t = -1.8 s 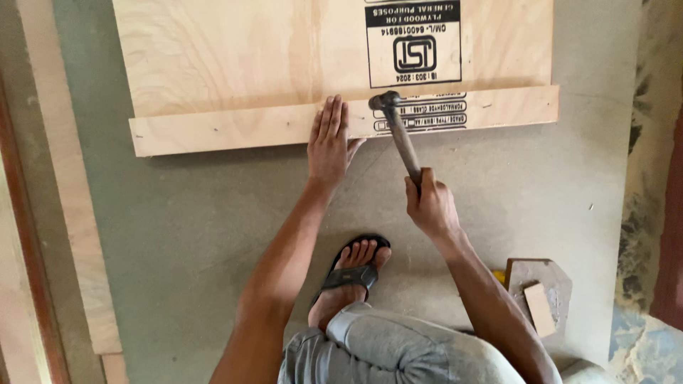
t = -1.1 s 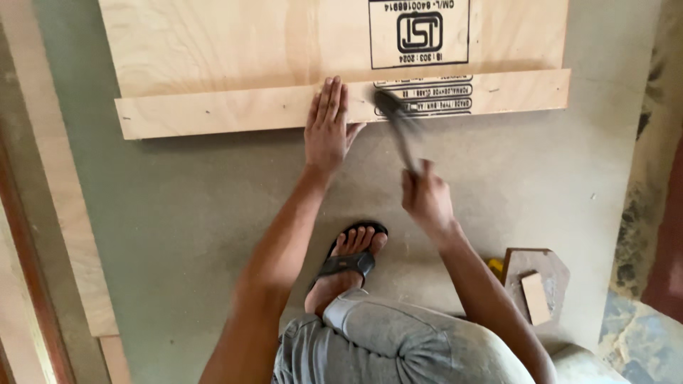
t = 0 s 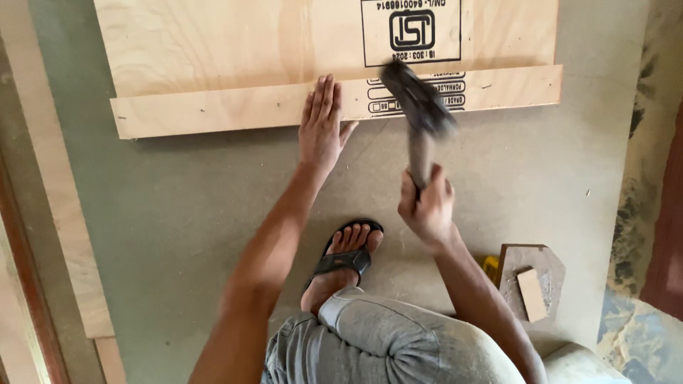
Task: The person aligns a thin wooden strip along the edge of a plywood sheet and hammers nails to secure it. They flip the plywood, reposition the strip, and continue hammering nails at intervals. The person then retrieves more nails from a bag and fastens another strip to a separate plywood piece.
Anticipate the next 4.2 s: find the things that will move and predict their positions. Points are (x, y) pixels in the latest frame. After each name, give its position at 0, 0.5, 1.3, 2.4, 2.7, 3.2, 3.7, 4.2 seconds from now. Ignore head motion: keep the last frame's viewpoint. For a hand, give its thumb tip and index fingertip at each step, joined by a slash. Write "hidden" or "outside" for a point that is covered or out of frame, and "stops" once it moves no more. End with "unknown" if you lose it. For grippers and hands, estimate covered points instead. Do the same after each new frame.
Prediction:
ball-peen hammer: (420, 149) (435, 156) (388, 124) (388, 116) (388, 116) (311, 61) (166, 97) (187, 103)
left hand: (355, 123)/(335, 86) (342, 132)/(338, 101) (337, 131)/(337, 100) (346, 116)/(327, 75) (322, 111)/(330, 78) (210, 123)/(214, 128) (122, 155)/(88, 129) (156, 143)/(114, 86)
right hand: (406, 180)/(417, 175) (414, 177)/(425, 170) (389, 154)/(403, 151) (394, 150)/(406, 150) (394, 152)/(405, 149) (300, 29)/(298, 31) (165, 128)/(182, 132) (186, 142)/(200, 146)

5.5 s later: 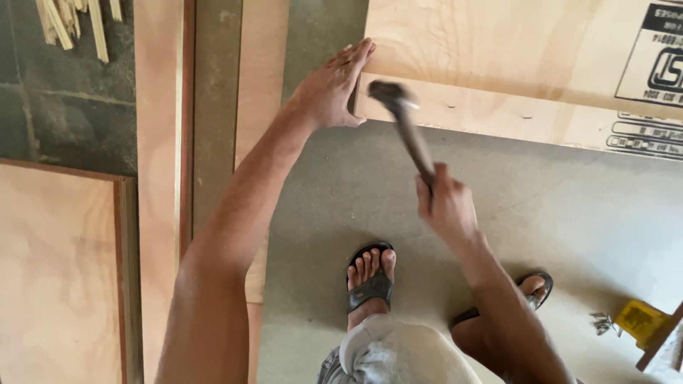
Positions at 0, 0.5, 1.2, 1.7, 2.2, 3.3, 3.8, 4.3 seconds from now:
ball-peen hammer: (415, 144) (411, 131) (446, 149) (423, 136) (419, 150) (423, 143) (481, 162) (486, 167)
narrow plywood strip with nails: (555, 123) (551, 120) (555, 132) (555, 132) (555, 132) (555, 132) (572, 126) (570, 121)
left hand: (365, 128)/(370, 40) (360, 121)/(362, 35) (384, 117)/(382, 71) (418, 151)/(411, 110) (416, 153)/(411, 115) (405, 137)/(409, 103) (365, 104)/(370, 52) (352, 91)/(363, 51)
right hand: (420, 178)/(431, 175) (415, 175)/(431, 173) (433, 174)/(441, 178) (419, 163)/(432, 160) (416, 180)/(428, 168) (419, 165)/(429, 165) (456, 176)/(461, 185) (459, 182)/(463, 188)

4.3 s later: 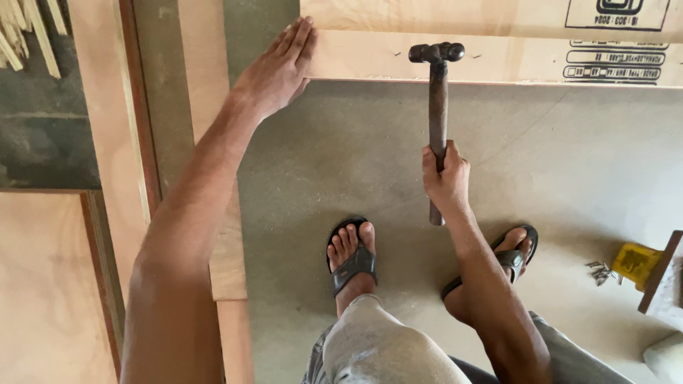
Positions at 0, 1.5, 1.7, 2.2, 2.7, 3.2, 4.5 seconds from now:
ball-peen hammer: (438, 122) (412, 152) (395, 155) (395, 155) (395, 155) (401, 164) (359, 50)
plywood sheet with black stamp: (512, 17) (512, 17) (512, 17) outside (533, 18) (531, 7) (540, 4)
narrow plywood strip with nails: (512, 61) (513, 57) (513, 57) (542, 37) outside outside outside
left hand: (308, 70)/(311, 28) (351, 78)/(339, 31) (346, 87)/(343, 29) (346, 93)/(338, 42) (285, 15)/(283, 6) outside outside
right hand: (426, 148)/(432, 154) (421, 169)/(438, 153) (418, 135)/(448, 99) (457, 85)/(470, 19) (507, 20)/outside (381, 172)/(381, 146) (415, 65)/outside

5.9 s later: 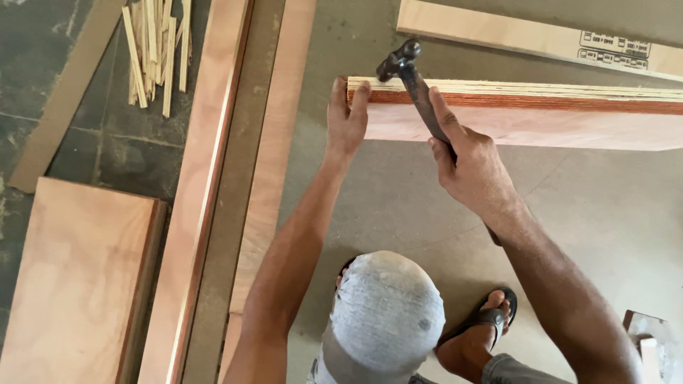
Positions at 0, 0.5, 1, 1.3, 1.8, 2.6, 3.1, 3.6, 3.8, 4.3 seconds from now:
ball-peen hammer: (438, 130) (474, 133) (470, 141) (595, 169) (572, 189) (455, 158) (476, 147) (507, 163) (428, 140) (440, 142)
plywood sheet with black stamp: (523, 117) (523, 114) (527, 118) (586, 121) (548, 104) (505, 70) stops
narrow plywood strip with nails: (523, 90) (525, 85) (529, 95) (586, 109) (555, 147) (501, 115) stops
left hand: (364, 83)/(363, 79) (359, 82)/(359, 79) (422, 110)/(392, 97) (427, 122)/(391, 129) (407, 176)/(398, 136) (390, 149)/(392, 116) (379, 153)/(388, 127) (366, 155)/(386, 130) (369, 163)/(385, 128) (367, 156)/(380, 129)
right hand: (433, 141)/(440, 85) (460, 138)/(483, 101) (455, 156)/(475, 124) (558, 159)/(573, 158) (557, 182)/(568, 183) (442, 181)/(438, 182) (446, 175)/(452, 173) (449, 171)/(446, 179) (424, 172)/(432, 171) (429, 171)/(439, 169)

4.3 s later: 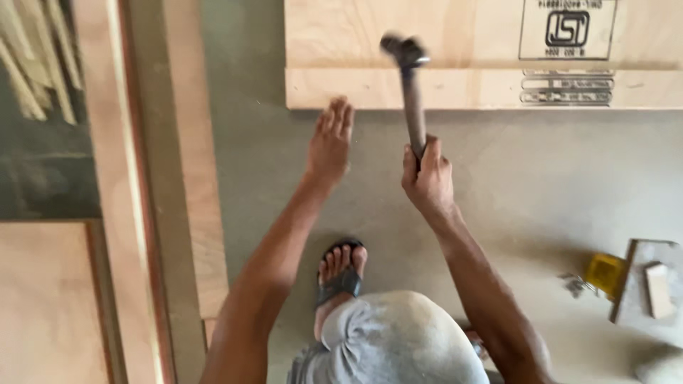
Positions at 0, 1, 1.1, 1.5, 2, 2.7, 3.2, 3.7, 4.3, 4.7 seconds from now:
ball-peen hammer: (415, 119) (428, 142) (391, 131) (395, 127) (401, 126) (461, 134) (476, 142) (457, 130) (446, 117) (444, 122)
plywood sheet with black stamp: (483, 32) (483, 32) (483, 32) (483, 32) (478, 39) (494, 34) (505, 31) (489, 27) stops
narrow plywood strip with nails: (482, 89) (482, 89) (482, 89) (482, 89) (483, 74) (502, 60) (498, 83) (480, 90) stops
left hand: (335, 137)/(345, 103) (331, 140)/(344, 105) (333, 141)/(345, 106) (338, 114)/(330, 83) (305, 105)/(289, 57) (304, 101)/(321, 47) (381, 102)/(381, 59) (380, 129)/(393, 100) (373, 133)/(393, 99) (371, 143)/(389, 103)
right hand: (406, 151)/(418, 146) (406, 157)/(418, 155) (397, 154)/(407, 153) (396, 151)/(407, 150) (398, 149)/(409, 146) (452, 159)/(456, 158) (467, 162)/(469, 162) (445, 159)/(455, 155) stops

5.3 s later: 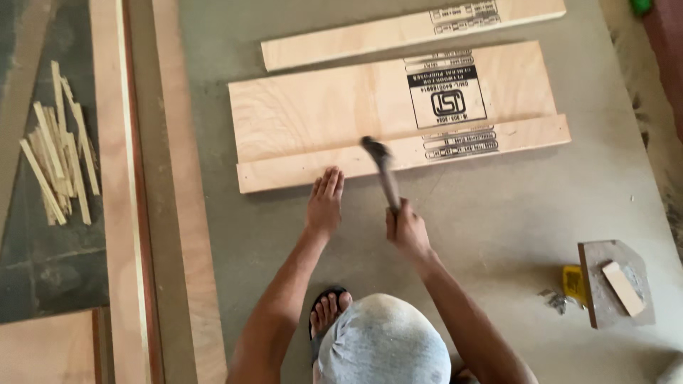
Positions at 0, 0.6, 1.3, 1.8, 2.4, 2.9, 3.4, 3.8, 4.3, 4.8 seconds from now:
ball-peen hammer: (390, 189) (379, 184) (394, 194) (452, 187) (440, 184) (426, 191) (410, 197) (417, 189) (421, 201) (488, 203)
plywood sheet with black stamp: (395, 109) (395, 109) (395, 109) (375, 117) (374, 122) (374, 122) (374, 122) (374, 122) (372, 130) (352, 132)
narrow plywood strip with nails: (406, 153) (406, 153) (406, 153) (383, 159) (384, 162) (384, 162) (384, 162) (384, 162) (383, 170) (350, 172)
left hand: (329, 201)/(339, 173) (329, 206)/(340, 174) (367, 180)/(361, 151) (345, 186)/(342, 151) (379, 184)/(354, 152) (340, 175)/(361, 155) (360, 197)/(374, 174) (365, 194)/(374, 171) (378, 189)/(368, 155) (382, 194)/(372, 163)
right hand: (387, 211)/(396, 206) (384, 214)/(394, 206) (396, 217)/(402, 216) (441, 203)/(441, 206) (432, 204)/(433, 206) (424, 208)/(425, 207) (417, 218)/(424, 216) (415, 216)/(424, 213) (421, 221)/(427, 222) (480, 217)/(482, 222)

